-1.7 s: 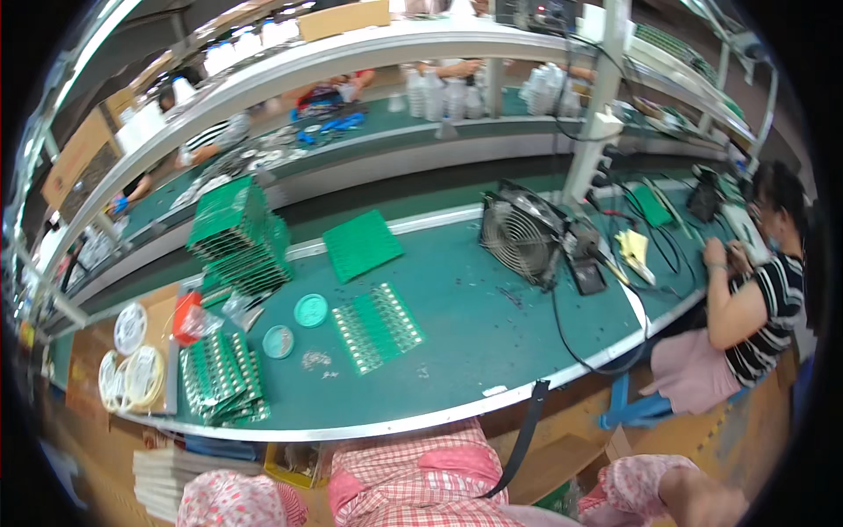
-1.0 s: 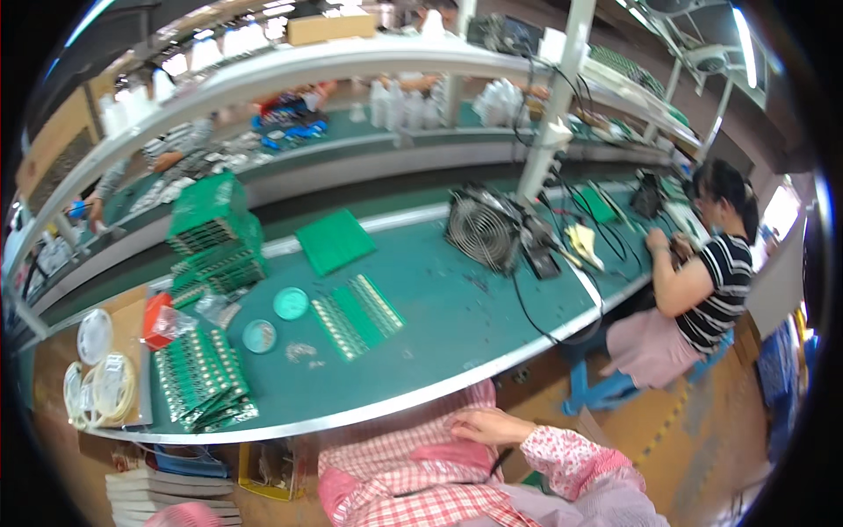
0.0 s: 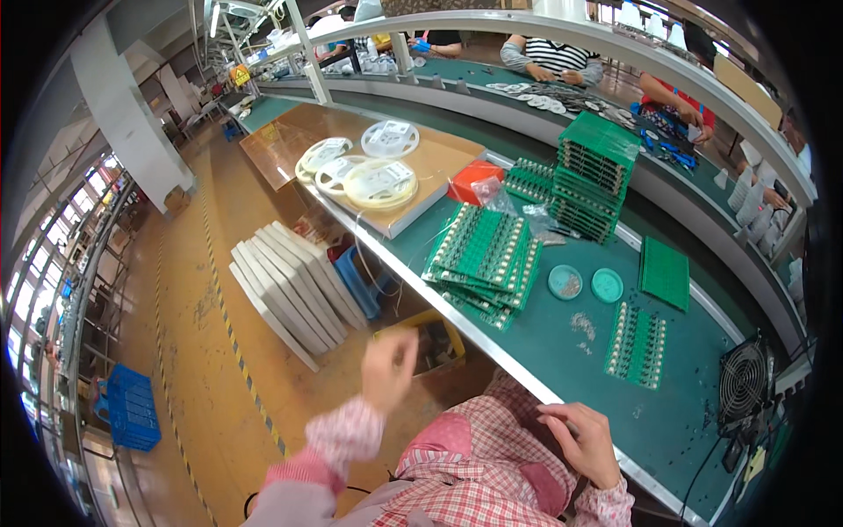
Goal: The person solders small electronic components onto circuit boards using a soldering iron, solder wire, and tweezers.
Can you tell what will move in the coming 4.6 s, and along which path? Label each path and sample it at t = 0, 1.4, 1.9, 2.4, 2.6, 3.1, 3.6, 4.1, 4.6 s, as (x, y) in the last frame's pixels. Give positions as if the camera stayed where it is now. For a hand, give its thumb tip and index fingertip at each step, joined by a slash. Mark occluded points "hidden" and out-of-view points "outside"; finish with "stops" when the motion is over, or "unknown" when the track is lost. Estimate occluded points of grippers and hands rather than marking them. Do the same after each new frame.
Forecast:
soldering iron: (752, 462) (752, 462) (752, 462) (752, 462) (752, 462) (752, 462) (752, 462) (741, 473) (738, 479)
solder wire: hidden (250, 369) (410, 350) hidden hidden hidden (594, 458) (562, 370) (563, 374)
left hand: (415, 343)/(414, 336) (150, 346)/(162, 335) (384, 374)/(388, 350) (486, 429)/(495, 414) (548, 430)/(558, 417) (608, 462)/(593, 468) (576, 457)/(584, 448) (602, 400)/(592, 395) (602, 416)/(594, 401)

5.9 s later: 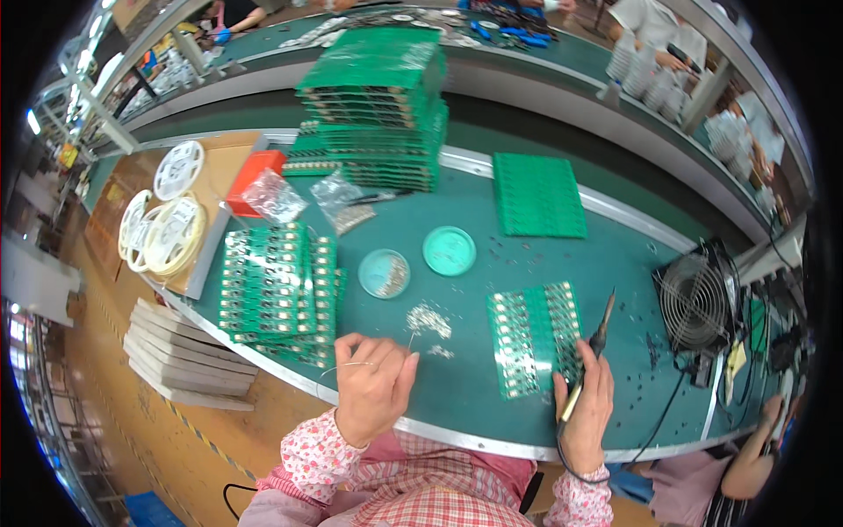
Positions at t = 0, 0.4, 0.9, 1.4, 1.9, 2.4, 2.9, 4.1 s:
soldering iron: (589, 356) (587, 392) (566, 384) (582, 387) (623, 433) (531, 454) (553, 434) (590, 388)
solder wire: (358, 364) (340, 382) (375, 394) (411, 406) (449, 415) (430, 431) (430, 431) (288, 470)
metal tweezers: (374, 199) (374, 199) (415, 274) (460, 356) (498, 427) (479, 451) (491, 469) (297, 453)
green circuit board panel with components: (536, 339) (543, 343) (520, 346) (539, 364) (546, 368) stops
left hand: (411, 361)/(407, 370) (396, 376)/(388, 387) (344, 191)/(346, 185) (317, 184)/(325, 175) (466, 427)/(486, 411) (460, 453)/(467, 443) (461, 456)/(490, 446) (328, 433)/(318, 423)
right hand: (561, 381)/(584, 348) (576, 402)/(588, 377) (530, 388)/(550, 359) (532, 405)/(553, 376) (552, 444)/(571, 428) (486, 470)/(500, 458) (504, 458)/(510, 452) (557, 407)/(585, 374)

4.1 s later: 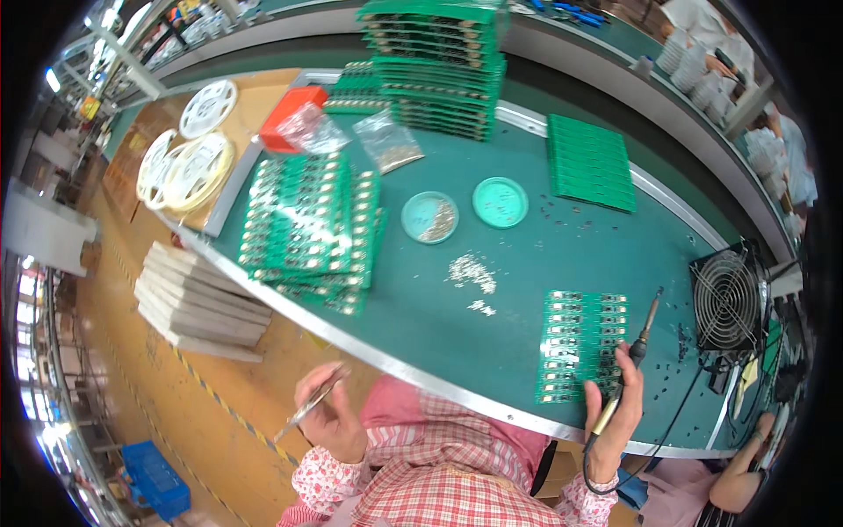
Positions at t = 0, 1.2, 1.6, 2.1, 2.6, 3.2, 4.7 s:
soldering iron: (628, 366) (748, 389) hidden hidden hidden hidden (742, 381)
metal tweezers: (308, 406) hidden (268, 435) (273, 446) (278, 456) (298, 485) (215, 324)
left hand: (345, 387)/(336, 374) (233, 363)/(231, 357) (288, 440)/(290, 437) (342, 503)/(349, 504) (296, 470)/(301, 471) (305, 491)/(308, 492) (222, 339)/(235, 321)
right hand: (586, 385)/(620, 354) (753, 385)/(753, 371) (719, 374)/(718, 361) (652, 444)/(651, 431) (577, 471)/(574, 459) (537, 487)/(530, 478) (565, 505)/(557, 501)

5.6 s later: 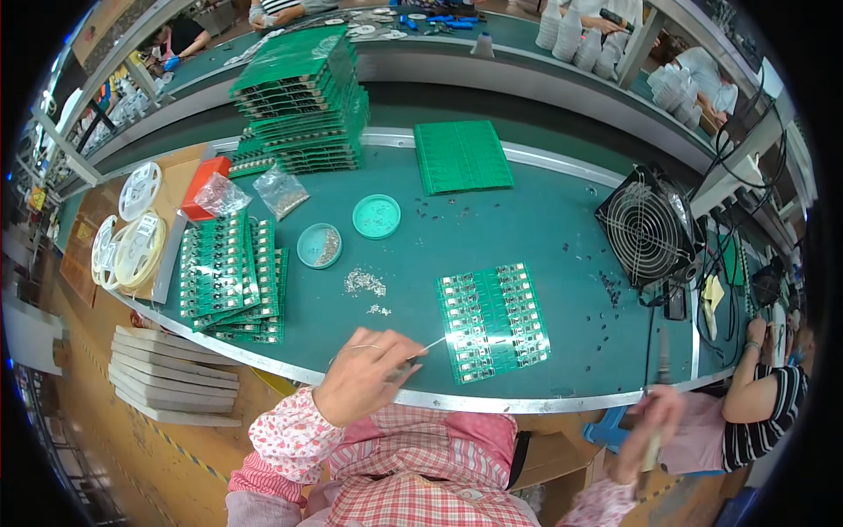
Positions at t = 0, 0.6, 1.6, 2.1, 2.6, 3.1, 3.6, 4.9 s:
soldering iron: (657, 408) (479, 359) (527, 335) (533, 338) (533, 341) (521, 337) (536, 353) (531, 381)
solder wire: (375, 347) (380, 359) (322, 336) (327, 326) (326, 325) (383, 347) (394, 356) (393, 361)
metal tweezers: (403, 368) (428, 389) (340, 332) (338, 324) (338, 323) (396, 348) (416, 360) (418, 365)
green circuit board panel with components: (493, 321) (493, 321) (493, 321) (493, 321) (493, 321) (478, 307) stops
left hand: (410, 370)/(420, 352) (406, 387)/(431, 374) (364, 340)/(358, 328) (359, 326)/(353, 319) (359, 328)/(355, 318) (413, 352)/(417, 343) (431, 360)/(434, 348) (431, 362)/(436, 350)
right hand: (663, 400)/(653, 398) (455, 382)/(461, 373) (486, 369)/(517, 320) (495, 370)/(522, 326) (495, 370)/(524, 327) (483, 365)/(511, 314) (515, 362)/(527, 332) (523, 395)/(537, 375)

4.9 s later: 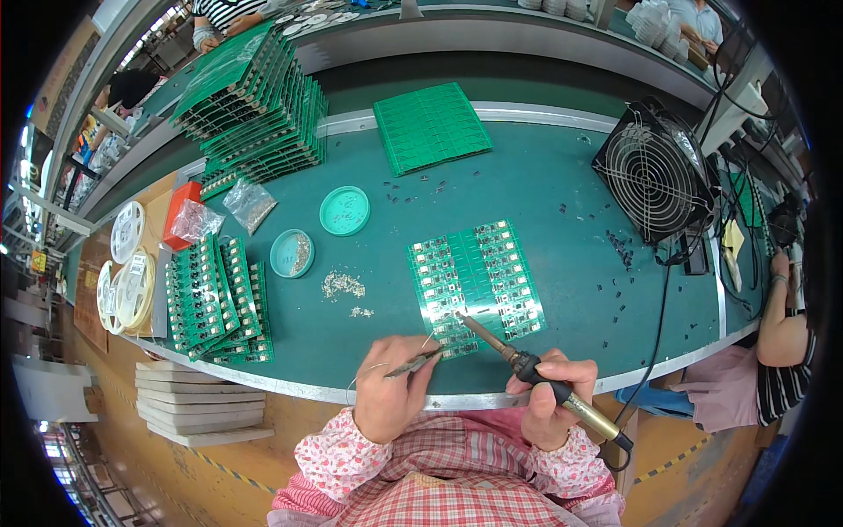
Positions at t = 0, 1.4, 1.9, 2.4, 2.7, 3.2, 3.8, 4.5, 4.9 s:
soldering iron: (537, 375) (516, 393) (514, 400) (553, 359) (528, 392) (517, 391) (543, 394) (539, 333) (547, 325)
solder wire: (386, 364) hidden (388, 365) (388, 366) (388, 365) (389, 364) (389, 365) (372, 365) (337, 360)
metal tweezers: (414, 364) hidden (420, 365) (420, 365) (419, 364) (419, 364) (420, 364) (395, 365) (359, 360)
right hand: (530, 392)/(546, 365) (495, 396)/(505, 383) (492, 404)/(501, 393) (533, 367)/(539, 352) (515, 400)/(524, 379) (497, 394)/(508, 375) (526, 397)/(536, 378) (505, 356)/(523, 309) (513, 350)/(535, 302)

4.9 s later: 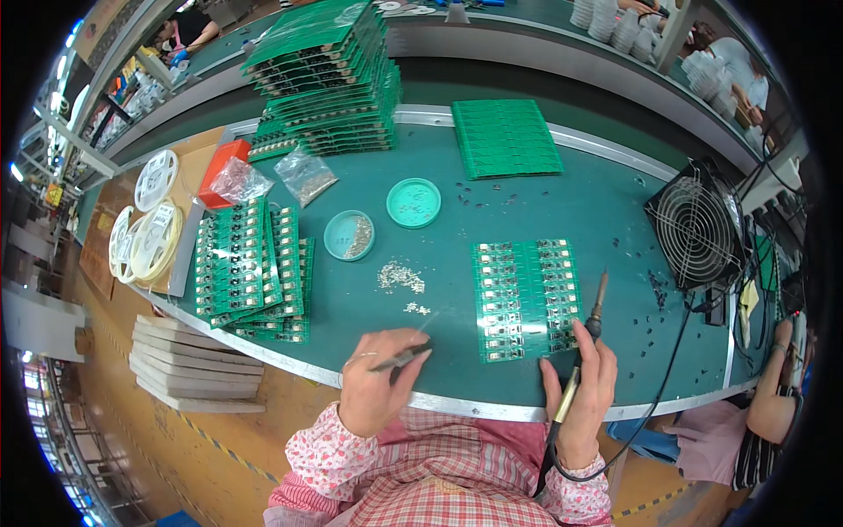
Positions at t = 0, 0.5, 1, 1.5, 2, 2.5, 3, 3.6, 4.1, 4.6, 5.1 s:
soldering iron: (585, 349) (589, 350) (590, 351) (589, 350) (590, 363) (583, 376) (582, 376) (575, 406) (572, 412) (568, 411) (554, 426)
solder wire: (377, 353) (361, 314) (358, 312) (360, 312) (391, 347) (425, 368) stops
metal tweezers: (400, 357) (367, 317) (362, 318) (363, 317) (397, 350) (452, 372) stops
left hand: (417, 354)/(417, 343) (386, 322)/(384, 308) (387, 321)/(381, 317) (386, 322)/(382, 313) (417, 346)/(420, 335) (466, 370)/(475, 358) stops
right hand: (546, 368)/(579, 326) (556, 368)/(582, 333) (556, 370)/(582, 336) (556, 370)/(582, 337) (561, 368)/(583, 343) (563, 375)/(576, 358) (562, 374)/(578, 356) (561, 411)/(572, 395) (557, 427)/(568, 404) (554, 427)/(565, 407) (539, 427)/(549, 415)

